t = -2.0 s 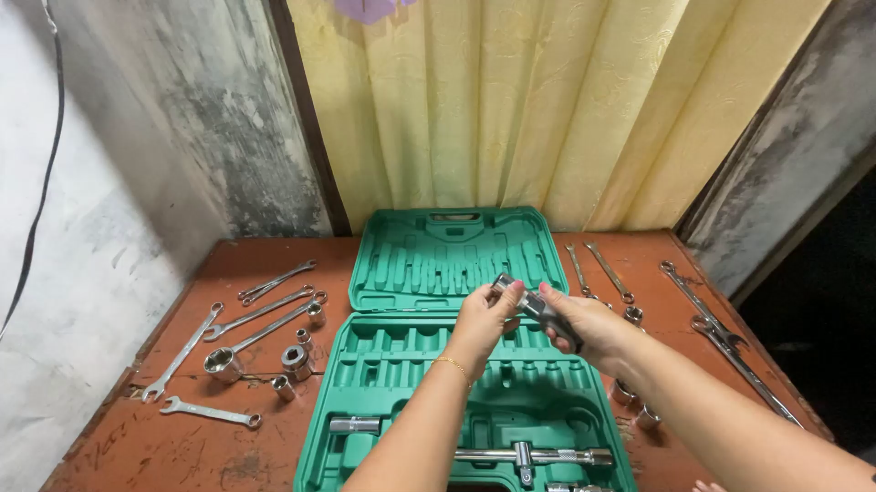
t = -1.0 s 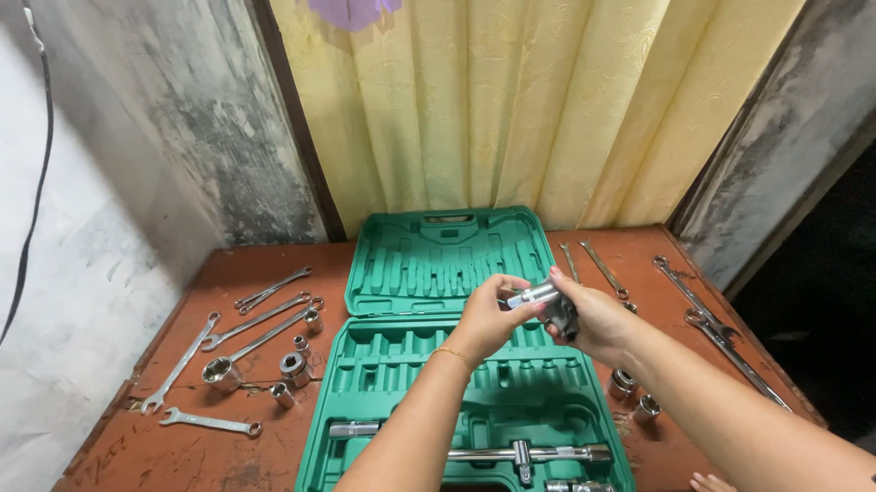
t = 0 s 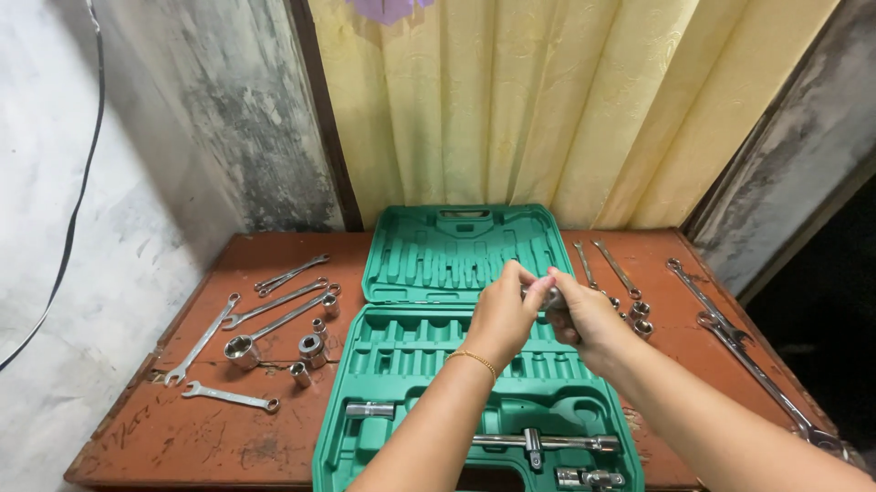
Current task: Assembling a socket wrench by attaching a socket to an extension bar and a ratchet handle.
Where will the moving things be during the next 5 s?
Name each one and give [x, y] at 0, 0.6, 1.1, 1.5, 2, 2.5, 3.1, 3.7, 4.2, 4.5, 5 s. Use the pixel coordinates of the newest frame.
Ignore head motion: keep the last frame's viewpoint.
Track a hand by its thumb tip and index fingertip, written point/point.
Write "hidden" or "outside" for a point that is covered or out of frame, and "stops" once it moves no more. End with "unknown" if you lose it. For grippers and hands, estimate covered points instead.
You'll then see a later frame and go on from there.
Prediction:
chrome deep socket: [541, 295] [546, 295] [550, 294] [541, 299] [546, 295] [540, 304] [536, 293] [532, 290] [531, 305] [534, 298] [524, 307]
gray cloth: [557, 306] [574, 289] [576, 316] [574, 290] [565, 311] [571, 294] [565, 318] [563, 303] [563, 328] [561, 310] [551, 333]
left hand: [551, 280]/[534, 288] [535, 278]/[533, 300] [551, 309]/[551, 281] [531, 284]/[528, 308] [545, 309]/[543, 280] [534, 285]/[533, 305] [538, 315]/[535, 282] [533, 300]/[520, 293] [551, 314]/[535, 309] [535, 305]/[522, 303] [536, 332]/[525, 307]
right hand: [549, 273]/[549, 295] [547, 268]/[554, 290] [562, 271]/[564, 295] [544, 273]/[553, 295] [557, 268]/[559, 300] [542, 280]/[547, 295] [551, 265]/[548, 299] [548, 279]/[549, 308] [548, 281]/[549, 311] [542, 286]/[546, 316] [535, 285]/[534, 318]

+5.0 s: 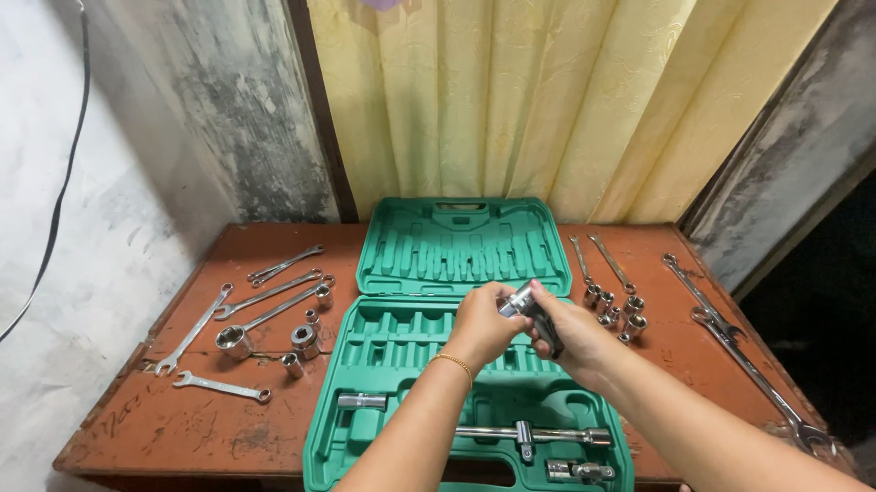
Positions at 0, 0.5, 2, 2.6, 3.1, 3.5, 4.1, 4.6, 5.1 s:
chrome deep socket: [519, 299] [527, 297] [530, 299] [526, 304] [522, 302] [521, 300] [530, 304] stops
gray cloth: [545, 325] [548, 319] [560, 315] [552, 329] [553, 315] [546, 323] [553, 324] [555, 334] [558, 329]
left hand: [530, 325]/[519, 300] [530, 303]/[520, 295] [552, 319]/[537, 310] [540, 328]/[523, 294] [534, 320]/[535, 319] [530, 331]/[519, 296] [536, 327]/[535, 315] [544, 339]/[528, 298] [542, 329]/[538, 326]
right hand: [529, 277]/[528, 310] [535, 279]/[533, 312] [529, 288]/[542, 314] [528, 279]/[533, 312] [526, 292]/[536, 321] [528, 285]/[536, 317] [525, 295]/[535, 324] [520, 292]/[536, 323] [532, 301]/[543, 328]

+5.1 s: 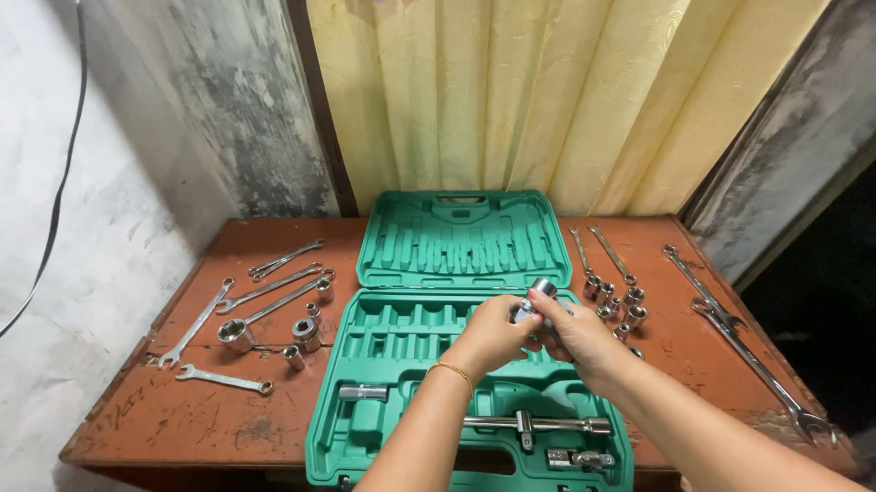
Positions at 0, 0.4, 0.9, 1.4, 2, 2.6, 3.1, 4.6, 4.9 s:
chrome deep socket: [532, 301] [508, 306] [502, 292] [516, 311] [522, 300] [519, 295] [522, 291] [533, 292] [522, 300]
gray cloth: [557, 320] [542, 322] [526, 311] [547, 305] [558, 285] [537, 310] [535, 301] [543, 302] [540, 308]
left hand: [541, 320]/[537, 317] [508, 312]/[505, 311] [503, 292]/[493, 295] [501, 283]/[501, 340] [515, 283]/[515, 325] [520, 312]/[508, 288] [524, 287]/[520, 281] [517, 297]/[505, 290] [515, 282]/[511, 298]
right hand: [531, 292]/[541, 319] [530, 278]/[535, 316] [517, 269]/[511, 291] [521, 291]/[521, 303] [532, 267]/[528, 289] [535, 271]/[533, 296] stops

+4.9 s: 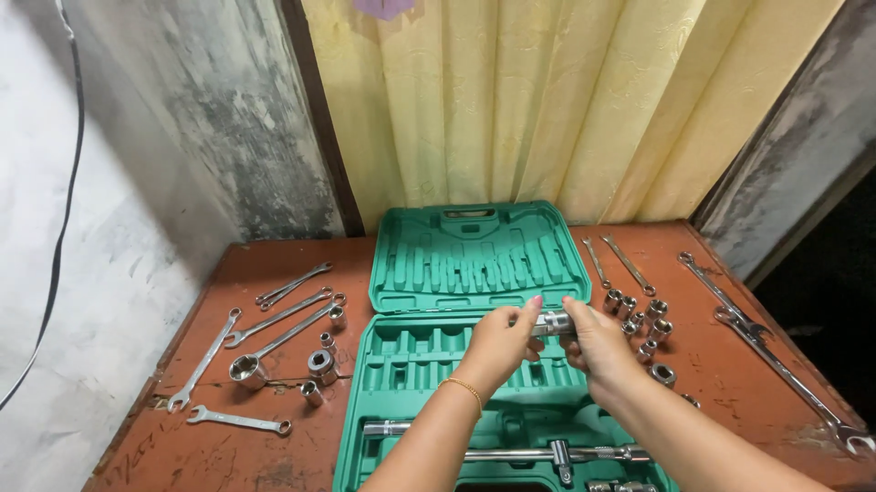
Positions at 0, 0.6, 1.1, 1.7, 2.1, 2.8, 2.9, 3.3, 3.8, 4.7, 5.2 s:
chrome deep socket: [552, 324] [539, 319] [529, 320] [525, 307] [528, 299] [529, 295] [529, 297] [508, 342] [528, 351] [527, 342] [522, 329]
gray cloth: [571, 332] [561, 329] [547, 329] [552, 330] [562, 323] [547, 329] [545, 331] [527, 345] [540, 344] [546, 351] [536, 326]
left hand: [544, 307]/[539, 322] [538, 334]/[532, 308] [537, 312]/[524, 328] [544, 323]/[524, 299] [542, 296]/[527, 296] [538, 284]/[537, 296] [536, 288]/[536, 294] [510, 317]/[491, 348] [516, 317]/[504, 324] [531, 340]/[537, 314] [526, 306]/[501, 340]
right hand: [563, 295]/[563, 318] [554, 298]/[559, 319] [543, 294]/[539, 326] [547, 287]/[539, 324] [566, 283]/[563, 311] [534, 315]/[544, 331] [529, 323]/[543, 336] [505, 366]/[517, 356] [525, 378]/[543, 362] [514, 377]/[539, 373] [517, 356]/[537, 345]

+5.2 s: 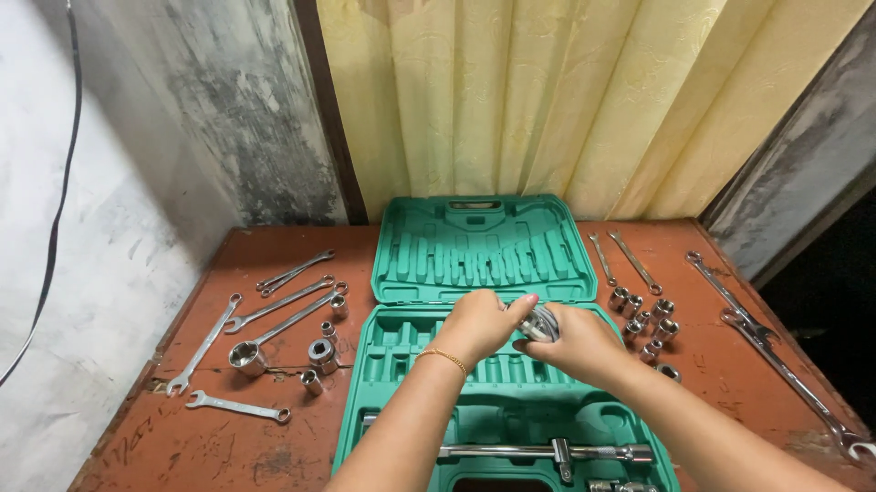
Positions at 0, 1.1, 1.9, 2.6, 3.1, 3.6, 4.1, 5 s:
gray cloth: [543, 323] [551, 323] [562, 324] [561, 328] [555, 322] [553, 325] [566, 335] [564, 332]
left hand: [535, 302]/[507, 336] [533, 317]/[528, 305] [541, 325]/[546, 306] [541, 323]/[534, 316] [541, 320]/[521, 331] [543, 308]/[525, 318] [547, 331]/[550, 314] [544, 345]/[542, 318]
right hand: [523, 352]/[544, 342] [517, 357]/[544, 347] [531, 352]/[563, 339] [530, 358]/[561, 346] [533, 345]/[562, 338] [530, 355]/[552, 339] [537, 364]/[561, 356] [535, 368]/[560, 359]

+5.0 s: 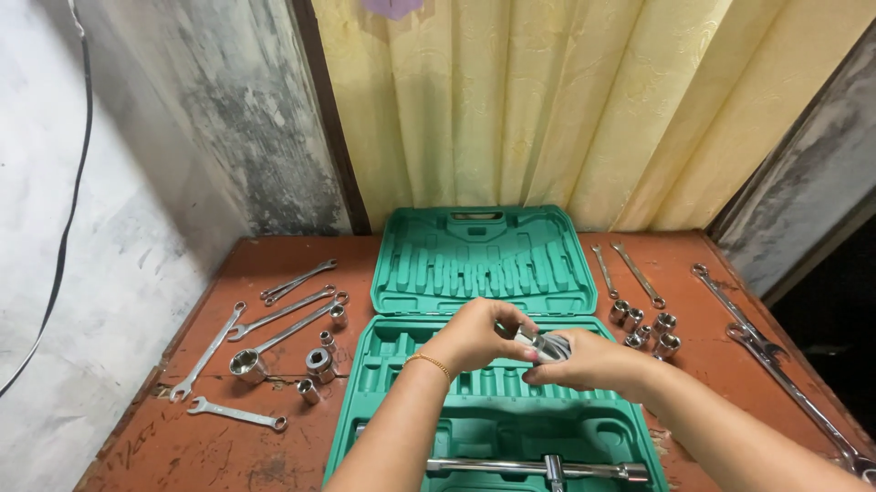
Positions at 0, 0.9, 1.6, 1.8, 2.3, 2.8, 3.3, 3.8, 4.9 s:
chrome deep socket: [532, 342] [534, 328] [523, 329] [530, 325] [529, 330] [535, 328] [535, 342] [537, 334] [550, 320]
gray cloth: [554, 346] [552, 334] [541, 330] [546, 329] [545, 329] [554, 333] [551, 332] [562, 354] [569, 329]
left hand: [534, 359]/[533, 331] [525, 327]/[528, 306] [517, 312]/[509, 323] [517, 318]/[521, 302] [523, 308]/[513, 327] [525, 331]/[531, 304] [523, 327]/[512, 342] [526, 340]/[523, 319] [550, 295]/[542, 330]
right hand: [525, 382]/[551, 373] [518, 366]/[540, 358] [509, 365]/[532, 352] [512, 365]/[535, 353] [516, 360]/[538, 346] [519, 360]/[540, 353] [525, 368]/[543, 346] [532, 311]/[529, 328] [554, 286]/[562, 315]

